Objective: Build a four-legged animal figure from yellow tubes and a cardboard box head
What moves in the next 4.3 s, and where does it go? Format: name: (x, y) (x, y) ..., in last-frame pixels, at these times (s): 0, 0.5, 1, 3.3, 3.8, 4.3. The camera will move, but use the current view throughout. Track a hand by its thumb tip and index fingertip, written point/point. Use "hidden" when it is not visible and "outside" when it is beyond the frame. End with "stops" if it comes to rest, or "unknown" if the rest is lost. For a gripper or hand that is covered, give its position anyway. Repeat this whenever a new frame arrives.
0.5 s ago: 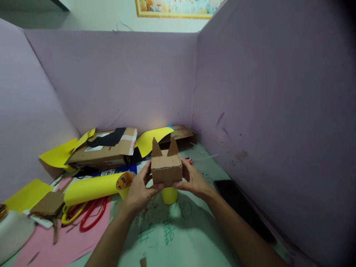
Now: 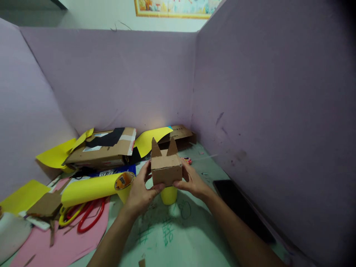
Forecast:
cardboard box head with ears on a yellow tube: (167, 172) (169, 173) (170, 171) hidden (165, 163) (168, 164)
left hand: (167, 182)/(155, 161) (110, 172)/(99, 161) (122, 201)/(118, 170) unknown
right hand: (172, 186)/(168, 156) (173, 183)/(182, 152) (151, 180)/(192, 154) unknown

